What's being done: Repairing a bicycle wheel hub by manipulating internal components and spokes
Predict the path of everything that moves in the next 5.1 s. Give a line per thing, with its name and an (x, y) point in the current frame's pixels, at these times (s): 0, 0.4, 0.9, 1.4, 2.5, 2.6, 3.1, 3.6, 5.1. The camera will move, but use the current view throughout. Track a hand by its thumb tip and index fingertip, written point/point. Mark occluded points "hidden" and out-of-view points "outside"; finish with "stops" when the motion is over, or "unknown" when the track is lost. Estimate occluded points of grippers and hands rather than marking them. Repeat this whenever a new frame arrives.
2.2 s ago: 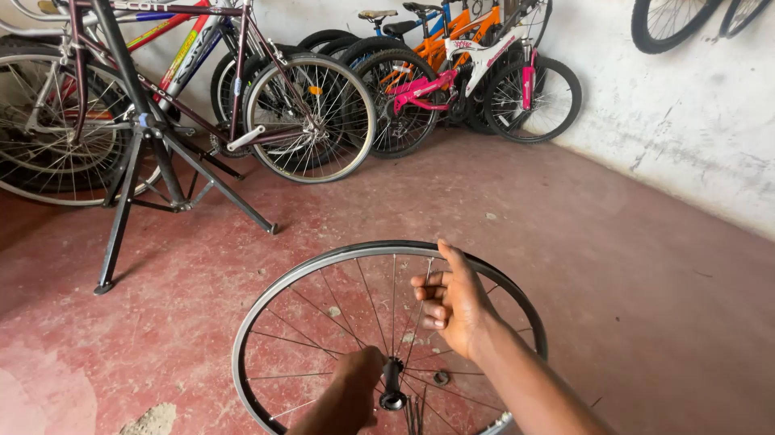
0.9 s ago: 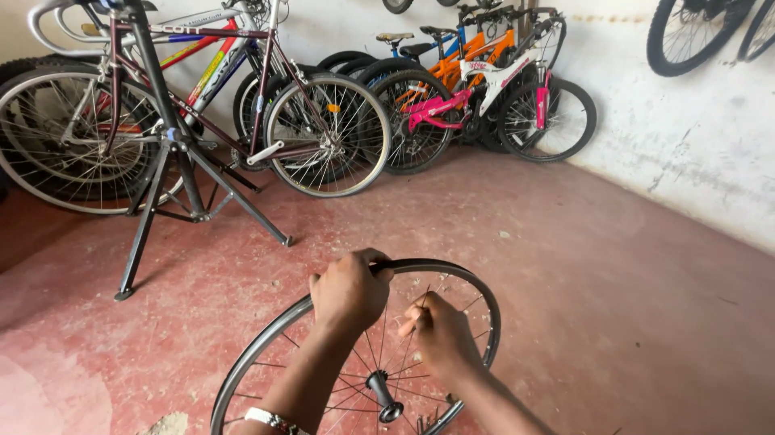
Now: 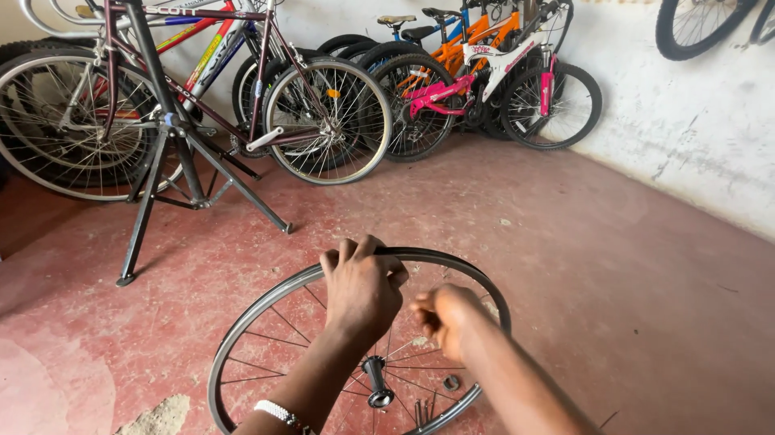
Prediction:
spoked bicycle wheel without tire: (361, 353) (360, 353) (360, 353) (355, 355) (359, 352) (359, 353) (359, 352) (364, 349) (379, 347)
left hand: (400, 280)/(397, 277) (404, 281)/(398, 275) (403, 283)/(401, 277) (402, 286)/(404, 284) (404, 294)/(401, 292) (412, 299)/(411, 304) (410, 274)/(427, 283) (406, 260)/(411, 270) (416, 272)/(421, 276)
right hand: (428, 296)/(419, 299) (471, 307)/(469, 298) (448, 296)/(431, 291) (449, 242)/(439, 261) (434, 256)/(435, 251) (432, 256)/(434, 254) (437, 255)/(436, 249) (436, 246)/(441, 244) (430, 280)/(429, 266)

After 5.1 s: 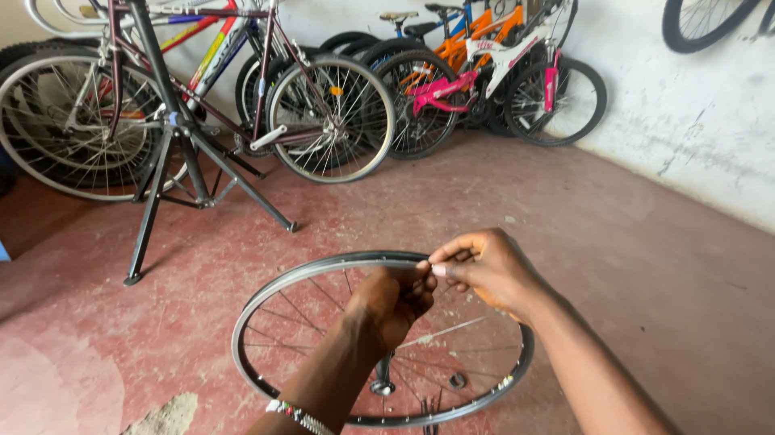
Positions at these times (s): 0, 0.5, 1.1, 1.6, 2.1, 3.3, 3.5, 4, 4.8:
spoked bicycle wheel without tire: (384, 340) (388, 340) (389, 340) (388, 344) (385, 347) (397, 339) (392, 338) (394, 338) (402, 338)
left hand: (420, 265)/(425, 270) (413, 244)/(424, 272) (433, 258)/(445, 276) (445, 270)/(459, 282) (446, 267)/(459, 279) (449, 271)/(462, 287) (427, 290)/(443, 281) (417, 274)/(420, 276) (414, 275)/(419, 276)
right hand: (434, 273)/(434, 259) (448, 262)/(448, 259) (454, 269)/(462, 272) (466, 276)/(472, 280) (474, 277)/(468, 283) (467, 276)/(456, 265) (442, 271)/(441, 262) (429, 279)/(417, 264) (438, 277)/(428, 267)

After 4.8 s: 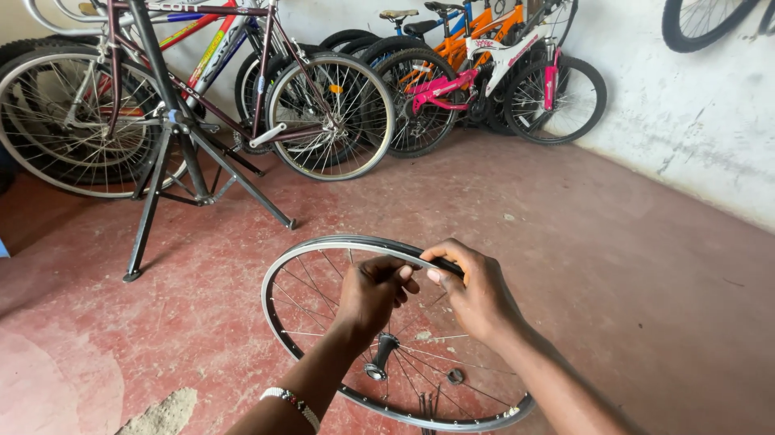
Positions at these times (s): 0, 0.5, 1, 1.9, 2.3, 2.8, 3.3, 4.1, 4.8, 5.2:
right hand: (434, 273)/(423, 263) (430, 275)/(420, 265) (424, 277)/(414, 267) (420, 277)/(411, 264) (419, 278)/(406, 266) (421, 278)/(410, 266) (424, 277)/(410, 265) (422, 277)/(410, 266) stops

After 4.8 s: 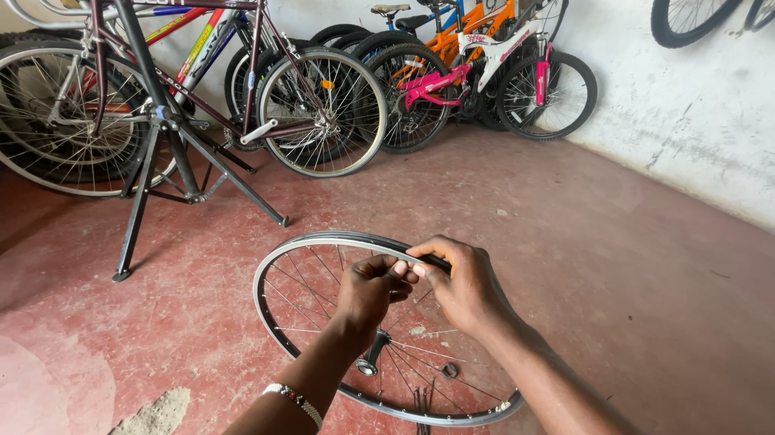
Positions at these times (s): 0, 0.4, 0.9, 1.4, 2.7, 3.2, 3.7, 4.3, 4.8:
spoked bicycle wheel without tire: (390, 330) (388, 329) (391, 329) (391, 328) (395, 329) (396, 330) (395, 329) (372, 322) (366, 325)
left hand: (405, 265)/(409, 268) (401, 266)/(407, 266) (403, 267)/(408, 269) (408, 265)/(411, 262) (407, 267)/(410, 264) (404, 269)/(416, 257) (408, 265)/(404, 271) (391, 252)/(405, 244) (397, 257)/(406, 235)
right hand: (417, 267)/(406, 259) (412, 270)/(404, 259) (414, 271)/(403, 260) (421, 266)/(410, 263) (429, 271)/(418, 258) (424, 274)/(414, 256) (425, 269)/(413, 252) (424, 265)/(436, 261) (401, 269)/(396, 258)

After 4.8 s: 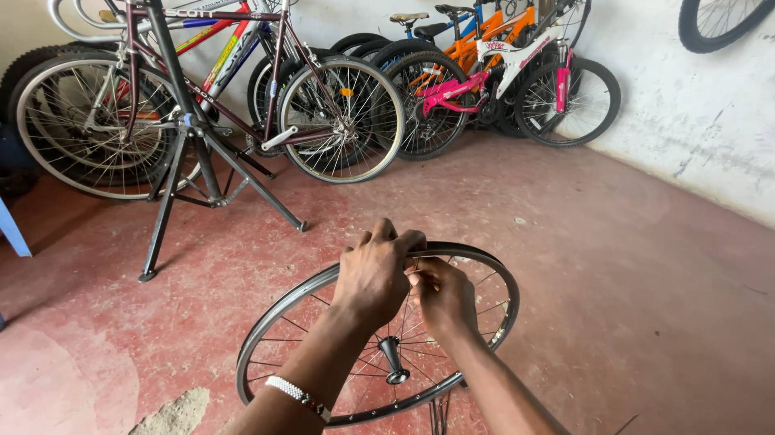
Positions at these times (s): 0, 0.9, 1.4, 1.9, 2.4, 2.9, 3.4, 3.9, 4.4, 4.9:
spoked bicycle wheel without tire: (378, 334) (372, 343) (359, 337) (384, 313) stops
round metal spoke wrench: (460, 382) (460, 382) (460, 382) (451, 372) (443, 363) (402, 259) (399, 256) (397, 254) (406, 254) (400, 239)
left hand: (410, 266)/(420, 244) (407, 265)/(416, 247) (399, 250)/(412, 234) (404, 240)/(416, 227) (401, 243)/(416, 231) (397, 237)/(410, 227) (393, 239)/(406, 227) (394, 241)/(409, 229) (394, 242)/(409, 230) (401, 244)/(413, 234)
right hand: (414, 278)/(409, 266) (406, 255)/(417, 257) (472, 353)/(461, 358) unknown

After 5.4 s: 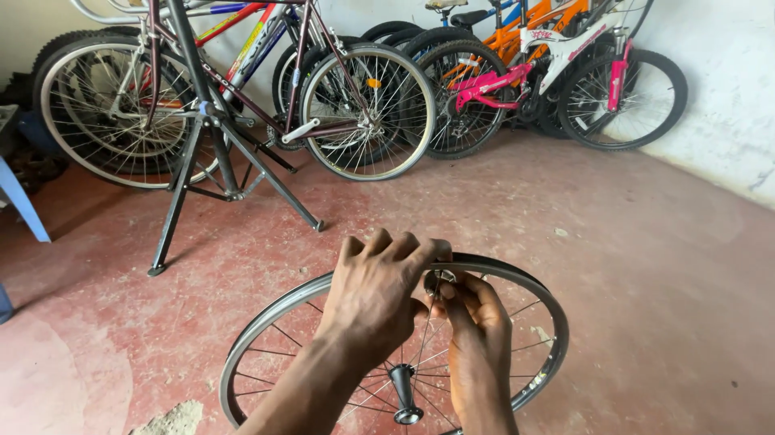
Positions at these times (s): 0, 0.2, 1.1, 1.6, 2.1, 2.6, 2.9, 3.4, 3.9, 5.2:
round metal spoke wrench: (440, 283) (441, 281) (441, 277) (444, 278) (438, 273) (430, 271) (426, 268) (420, 265) hidden hidden
left hand: (414, 306)/(443, 251) (431, 300)/(447, 246) (413, 308)/(437, 248) (428, 304)/(441, 248) (407, 298)/(436, 246) (410, 294)/(433, 242) (430, 285)/(443, 245) (404, 286)/(418, 234) (429, 281)/(437, 241) (438, 281)/(444, 242)
right hand: (445, 293)/(444, 273) (445, 288)/(438, 275) (442, 282)/(426, 263) (448, 283)/(435, 265) (441, 299)/(433, 274) (424, 293)/(424, 268) (430, 282)/(415, 274) (425, 290)/(421, 279) (434, 281)/(419, 279) (430, 288)/(432, 270)

